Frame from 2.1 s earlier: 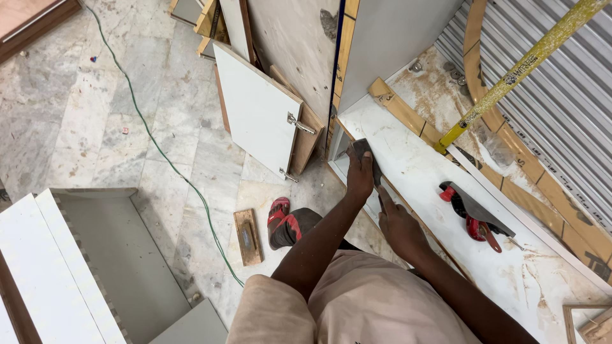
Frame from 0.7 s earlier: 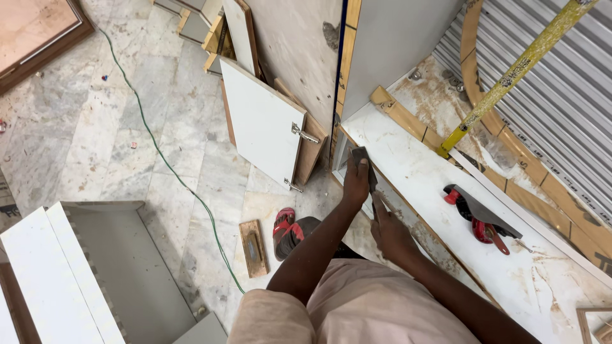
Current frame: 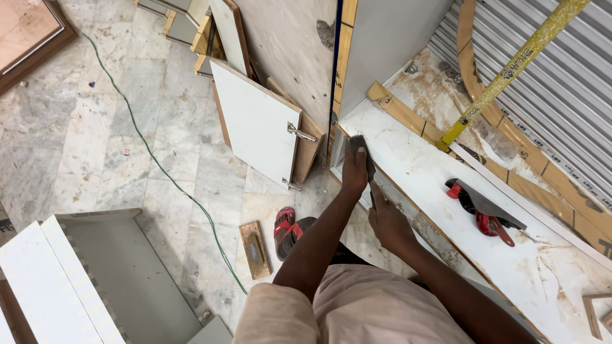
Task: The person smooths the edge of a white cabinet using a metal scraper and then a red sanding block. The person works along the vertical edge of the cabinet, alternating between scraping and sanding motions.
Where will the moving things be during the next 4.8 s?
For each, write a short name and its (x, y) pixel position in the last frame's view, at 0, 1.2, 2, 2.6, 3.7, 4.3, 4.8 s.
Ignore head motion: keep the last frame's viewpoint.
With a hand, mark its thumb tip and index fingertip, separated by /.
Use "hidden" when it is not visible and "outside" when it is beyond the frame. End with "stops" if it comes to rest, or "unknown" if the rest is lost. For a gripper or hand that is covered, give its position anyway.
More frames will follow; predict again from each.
left hand: (363, 153)/(347, 143) (365, 156)/(350, 147) (364, 155)/(350, 145) (363, 155)/(347, 144) (361, 151)/(347, 139) (359, 146)/(344, 133) (355, 143)/(342, 133)
right hand: (372, 216)/(379, 186) (379, 217)/(382, 185) (376, 213)/(380, 182) (374, 215)/(379, 186) (373, 211)/(376, 179) (370, 207)/(374, 175) (366, 201)/(371, 167)

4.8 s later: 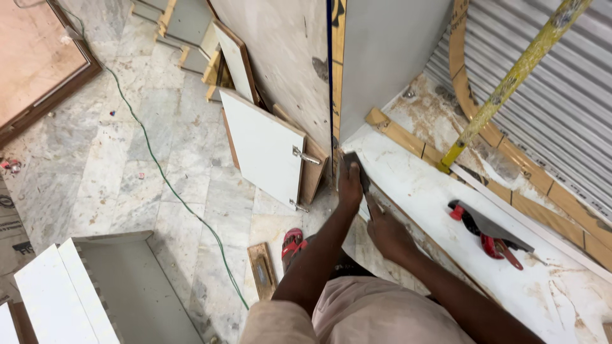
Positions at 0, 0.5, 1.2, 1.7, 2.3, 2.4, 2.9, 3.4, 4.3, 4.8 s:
wide metal scraper with wooden handle: (365, 189) (362, 183) (363, 183) (362, 183) (364, 177) (366, 179) (385, 194) (400, 202) (388, 194) (385, 193)
left hand: (354, 164)/(342, 154) (352, 161)/(339, 152) (353, 157)/(349, 164) (351, 155)/(348, 163) (350, 154)/(349, 164) (352, 155)/(348, 164) (349, 151)/(335, 157) (342, 148)/(337, 150) (378, 180)/(378, 191) (377, 183)/(376, 196)
right hand: (367, 221)/(370, 188) (364, 222)/(367, 190) (365, 217)/(367, 186) (364, 215)/(366, 184) (371, 212)/(370, 184) (370, 209)/(371, 180) (397, 225)/(399, 212) (411, 239)/(417, 218) (409, 226)/(403, 200) (406, 231)/(401, 206)

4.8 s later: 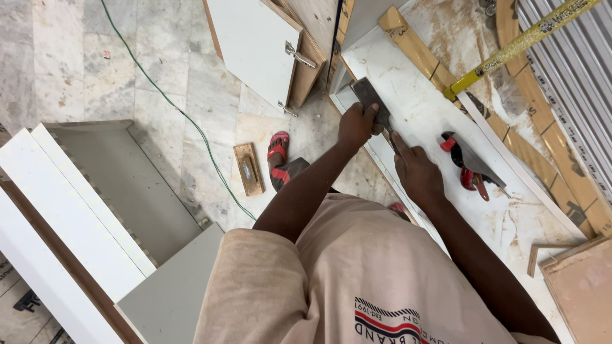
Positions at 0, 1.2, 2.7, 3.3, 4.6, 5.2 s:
wide metal scraper with wooden handle: (383, 120) (384, 126) (377, 115) (374, 111) (373, 98) (373, 97)
left hand: (378, 107)/(373, 121) (376, 102)/(368, 115) (368, 90)/(362, 100) (366, 87)/(358, 99) (365, 80)/(365, 95) (363, 76)/(363, 91)
right hand: (396, 162)/(396, 137) (394, 160)/(393, 132) (382, 149)/(384, 122) (378, 144)/(381, 117) (383, 137)/(384, 109) (383, 134)/(383, 108)

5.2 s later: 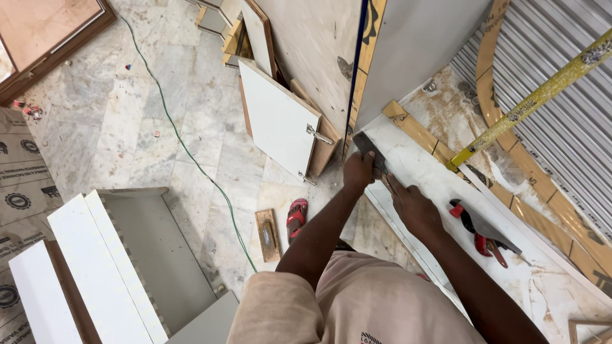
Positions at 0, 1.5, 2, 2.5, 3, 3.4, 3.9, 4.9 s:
wide metal scraper with wooden handle: (382, 168) (288, 178) (293, 183) (322, 188) (341, 193) (340, 200) (331, 203) (287, 187)
left hand: (372, 151)/(373, 163) (246, 138)/(259, 149) (274, 164)/(287, 169) (326, 183)/(325, 177) (349, 185)/(346, 180) (349, 191)/(348, 188) (337, 193)/(337, 188) (234, 170)/(247, 175)
right hand: (393, 199)/(391, 177) (299, 180)/(300, 188) (305, 177)/(303, 173) (350, 152)/(356, 139) (350, 135)/(354, 136) (349, 134)/(355, 135) (350, 141)/(356, 142) (305, 196)/(307, 196)

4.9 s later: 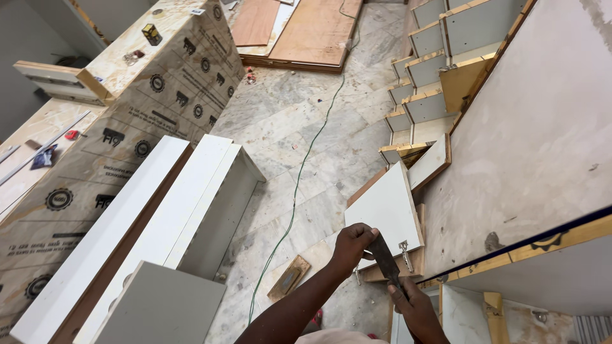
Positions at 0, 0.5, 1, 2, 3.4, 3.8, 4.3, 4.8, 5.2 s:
wide metal scraper with wooden handle: (389, 269) (358, 263) (389, 303) (449, 335) (455, 335) (456, 337) (456, 332) stops
left hand: (375, 230)/(377, 239) (344, 213)/(345, 219) (388, 263)/(386, 268) (446, 305)/(434, 298) (451, 308)/(438, 296) (449, 316)/(435, 303) (451, 308)/(437, 295) stops
right hand: (391, 287)/(390, 289) (353, 272)/(359, 274) (376, 340)/(396, 329) outside outside outside outside outside/(462, 343) outside/(464, 341)

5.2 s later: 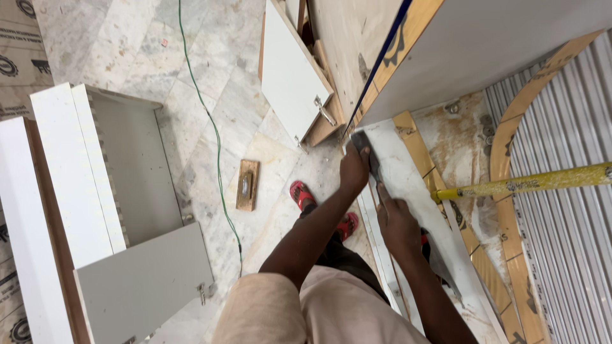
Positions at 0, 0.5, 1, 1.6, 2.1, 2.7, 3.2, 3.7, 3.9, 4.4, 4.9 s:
wide metal scraper with wooden handle: (375, 173) (376, 167) (375, 170) (381, 191) (379, 200) (380, 195) (377, 184) (376, 178) (378, 184) (380, 186) (377, 170)
left hand: (367, 148)/(355, 145) (367, 147)/(357, 144) (366, 146)/(354, 143) (373, 168)/(359, 162) (371, 167)/(357, 158) (371, 161)/(358, 154) (369, 160)/(356, 153) (367, 158)/(356, 157) (369, 155)/(356, 153) (370, 155)/(359, 152) (369, 149)/(357, 147)
right hand: (379, 209)/(381, 185) (381, 208)/(382, 185) (379, 206)/(380, 183) (387, 231)/(388, 208) (382, 231)/(384, 207) (382, 225)/(384, 202) (381, 223)/(383, 200) (380, 220)/(382, 198) (381, 220)/(383, 196) (384, 218)/(386, 194) (382, 212)/(384, 189)

